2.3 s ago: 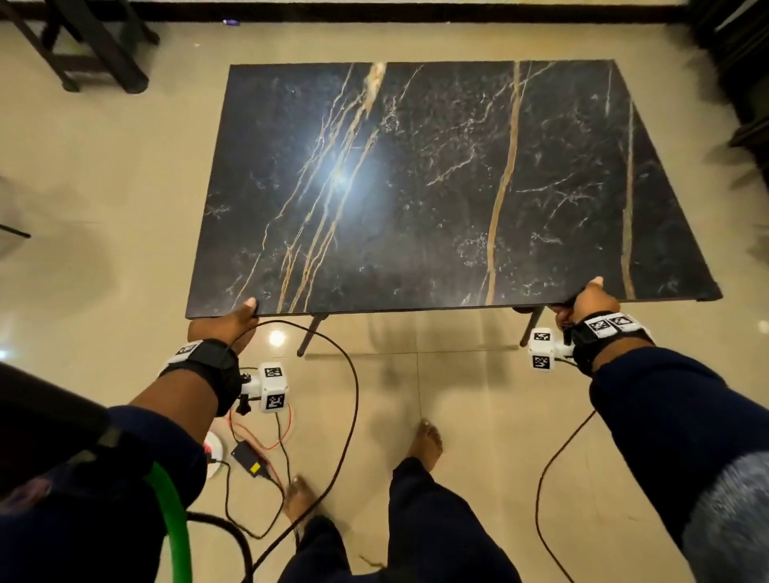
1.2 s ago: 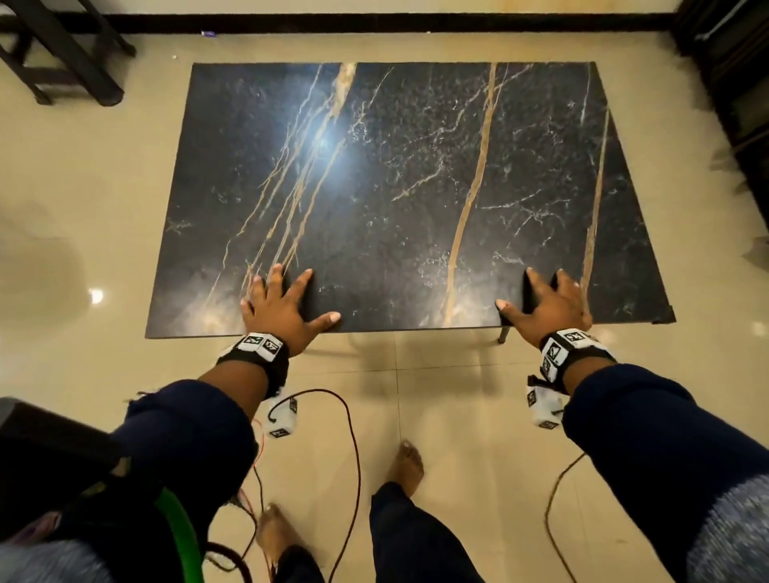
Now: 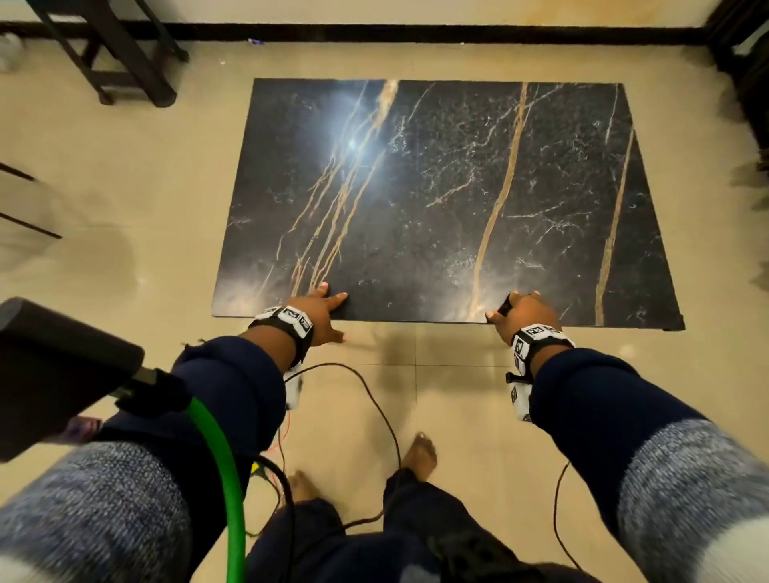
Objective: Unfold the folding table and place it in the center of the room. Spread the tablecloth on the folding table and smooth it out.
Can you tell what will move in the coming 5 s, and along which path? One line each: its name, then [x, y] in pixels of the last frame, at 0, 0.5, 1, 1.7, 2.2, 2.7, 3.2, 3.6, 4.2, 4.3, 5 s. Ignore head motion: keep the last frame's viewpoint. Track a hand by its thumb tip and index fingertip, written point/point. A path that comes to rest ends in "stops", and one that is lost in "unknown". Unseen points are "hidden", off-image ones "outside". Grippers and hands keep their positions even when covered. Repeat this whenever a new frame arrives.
left hand: [349, 335]/[344, 287] [239, 351]/[239, 319] [62, 306]/[71, 292] outside outside outside outside outside outside outside outside
right hand: [489, 315]/[509, 312] [311, 320]/[328, 315] [177, 278]/[202, 265] [129, 147]/[155, 148] [52, 53]/[77, 55] outside outside outside outside outside outside

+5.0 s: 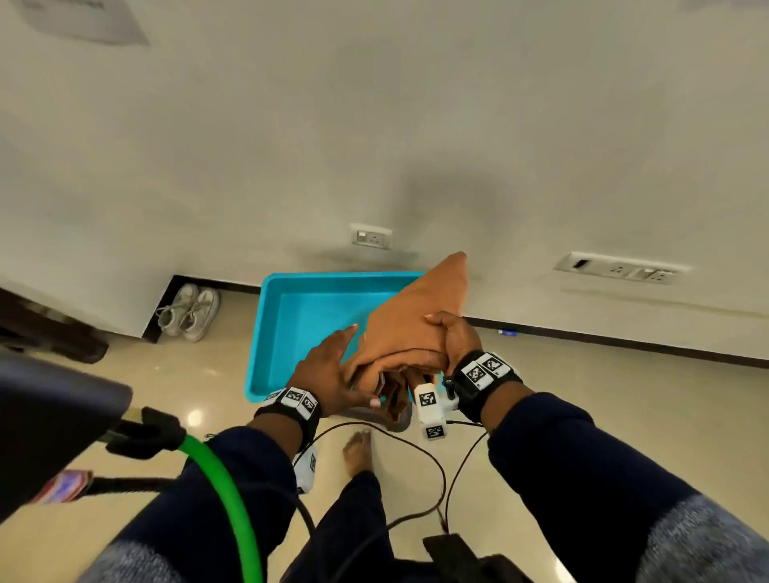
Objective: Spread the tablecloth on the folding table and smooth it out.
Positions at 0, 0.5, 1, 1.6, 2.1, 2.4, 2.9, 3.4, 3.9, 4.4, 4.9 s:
orange tablecloth: [411, 331] [564, 494] outside outside hidden hidden hidden hidden hidden hidden hidden
left hand: [380, 400]/[352, 323] [586, 462]/[591, 456] outside outside unknown
right hand: [419, 319]/[423, 323] [635, 454]/[596, 425] outside outside unknown

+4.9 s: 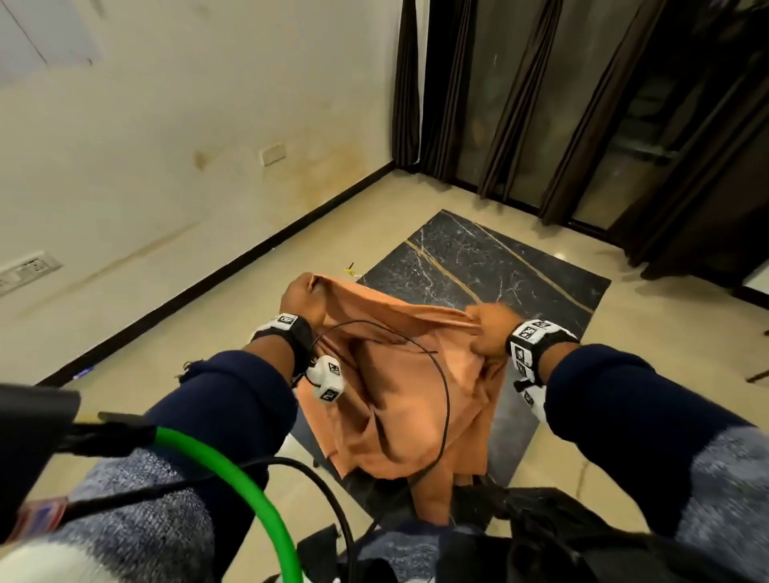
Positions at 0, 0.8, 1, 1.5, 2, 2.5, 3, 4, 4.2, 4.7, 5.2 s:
orange tablecloth: [396, 385] [429, 320] [426, 304] [448, 359] [418, 353] [431, 354] [396, 227] [406, 311] [406, 321] [415, 306] [436, 337]
left hand: [326, 284]/[325, 290] [315, 266]/[313, 254] [241, 235]/[242, 234] [368, 365]/[350, 380] [338, 377]/[355, 395] [439, 355]/[445, 377] [328, 241]/[313, 249] [363, 373]/[326, 389] [372, 381]/[342, 395] [390, 333]/[378, 332] [415, 423]/[380, 424]
right hand: [471, 341]/[474, 337] [560, 225]/[558, 232] [564, 197]/[553, 205] [521, 337]/[514, 324] [488, 347]/[482, 311] [469, 330]/[460, 325] [470, 139]/[467, 140] [489, 299]/[490, 266] [482, 316]/[479, 281] [483, 287]/[477, 284] [537, 311]/[540, 312]

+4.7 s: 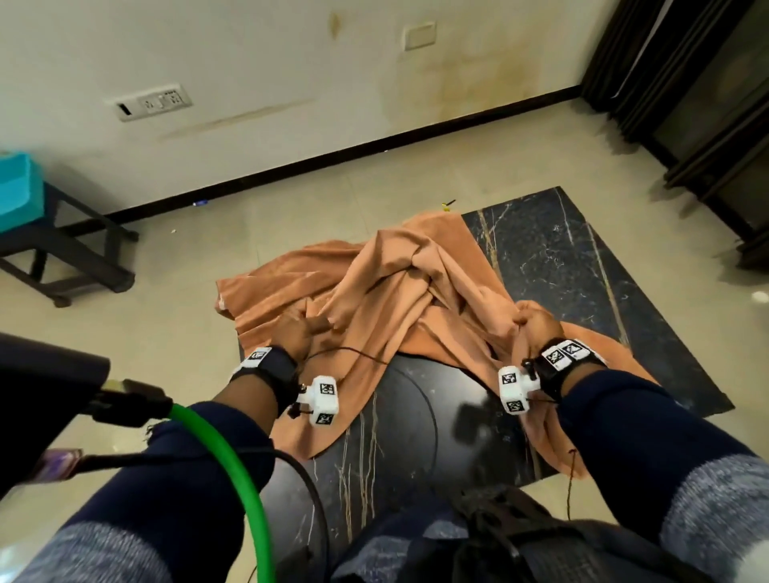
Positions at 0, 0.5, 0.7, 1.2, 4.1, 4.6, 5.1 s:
orange tablecloth: [396, 307] [412, 348] [406, 341] [403, 341] [461, 394] [464, 377] [489, 353]
left hand: [336, 327]/[327, 318] [320, 426]/[300, 401] [353, 424]/[321, 372] [295, 411]/[281, 395] [425, 536]/[389, 503] [543, 480]/[512, 435] [615, 421]/[595, 403]
right hand: [512, 322]/[504, 316] [569, 387]/[577, 390] [531, 376]/[551, 375] [518, 407]/[551, 377] [627, 501]/[616, 493] [648, 458]/[638, 439] [702, 392]/[684, 370]

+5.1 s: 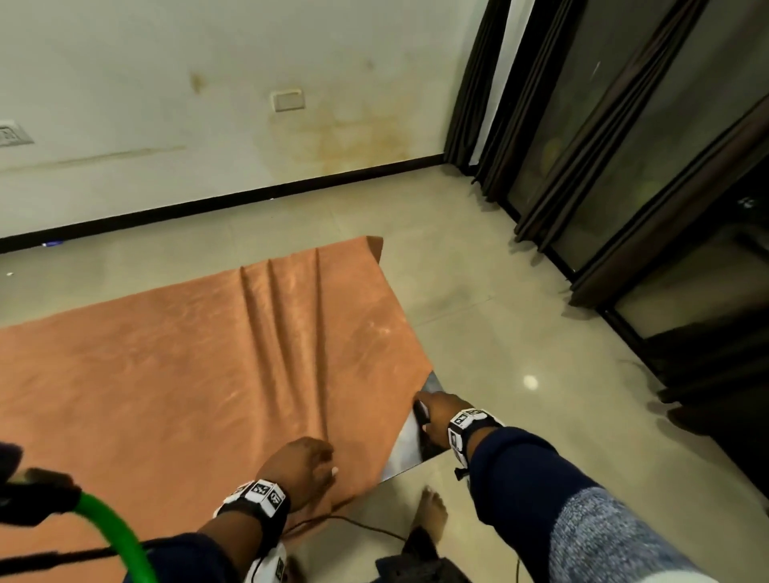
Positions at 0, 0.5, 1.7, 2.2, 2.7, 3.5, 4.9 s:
orange tablecloth: [210, 403] [239, 391] [268, 475] [225, 445] [242, 410] [197, 430] [25, 520]
left hand: [334, 467]/[331, 448] [376, 439]/[372, 433] outside outside [299, 530]/[284, 557] outside outside
right hand: [426, 429]/[419, 408] [432, 379]/[420, 376] [516, 552]/[513, 545] [489, 527]/[484, 495] [439, 423]/[452, 412] [423, 443]/[432, 437] outside

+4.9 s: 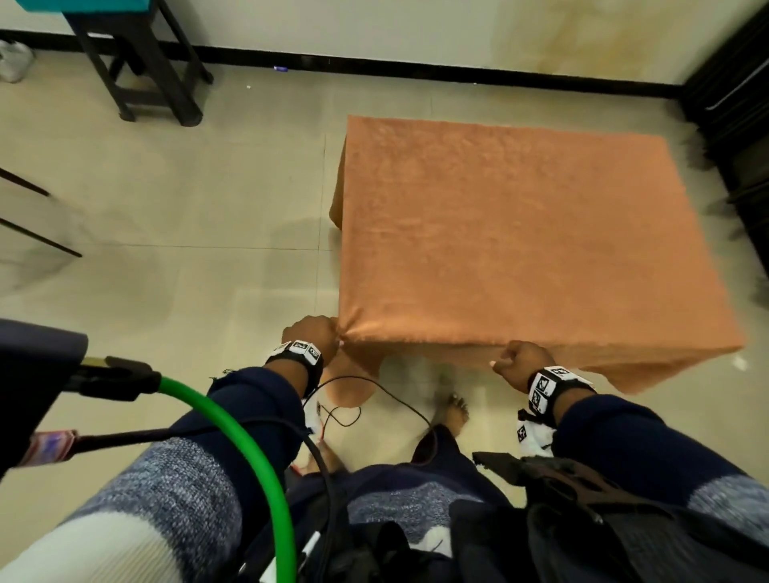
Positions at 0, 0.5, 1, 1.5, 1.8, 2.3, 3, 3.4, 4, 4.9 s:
orange tablecloth: [523, 240] [493, 266] [502, 256] [515, 244] [527, 227] [455, 193] [459, 169] [464, 148] [462, 96] [477, 178]
left hand: [340, 342]/[332, 339] [341, 428]/[330, 423] [311, 382]/[304, 380] [333, 326]/[315, 333] [310, 302]/[294, 305] [283, 226]/[274, 222] [315, 161]/[310, 156] [359, 131]/[369, 112] [384, 41]/[383, 39] [372, 111]/[362, 108]
right hand: [491, 362]/[502, 362] [434, 362]/[450, 383] [446, 382]/[455, 388] [457, 363]/[475, 373] [437, 337]/[447, 359] [416, 334]/[416, 347] [353, 333]/[339, 346] [361, 330]/[353, 348] [401, 204]/[398, 217] [343, 344]/[332, 345]

